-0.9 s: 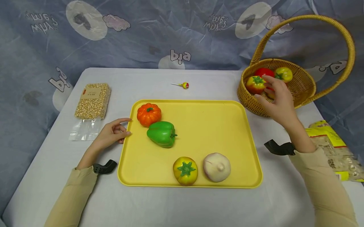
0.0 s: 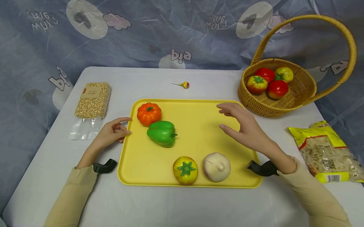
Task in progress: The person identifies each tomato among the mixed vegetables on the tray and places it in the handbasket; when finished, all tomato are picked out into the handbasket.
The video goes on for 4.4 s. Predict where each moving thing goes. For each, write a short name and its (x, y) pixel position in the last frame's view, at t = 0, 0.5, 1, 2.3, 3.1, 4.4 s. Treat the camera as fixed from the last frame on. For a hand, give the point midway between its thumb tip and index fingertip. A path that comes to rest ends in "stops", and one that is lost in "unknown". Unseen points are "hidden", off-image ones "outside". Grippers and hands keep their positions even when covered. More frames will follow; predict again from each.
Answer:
yellow-red tomato with green leaves: (185, 170) (185, 170) (185, 170) (187, 166) (203, 144) (254, 100)
right hand: (223, 117) (199, 143) (190, 169) (190, 169) (207, 147) (260, 101)

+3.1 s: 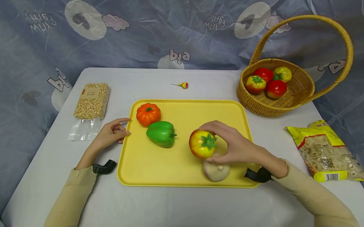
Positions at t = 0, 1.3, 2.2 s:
yellow-red tomato with green leaves: (202, 144) (252, 100) (267, 92)
right hand: (206, 147) (259, 100) (272, 89)

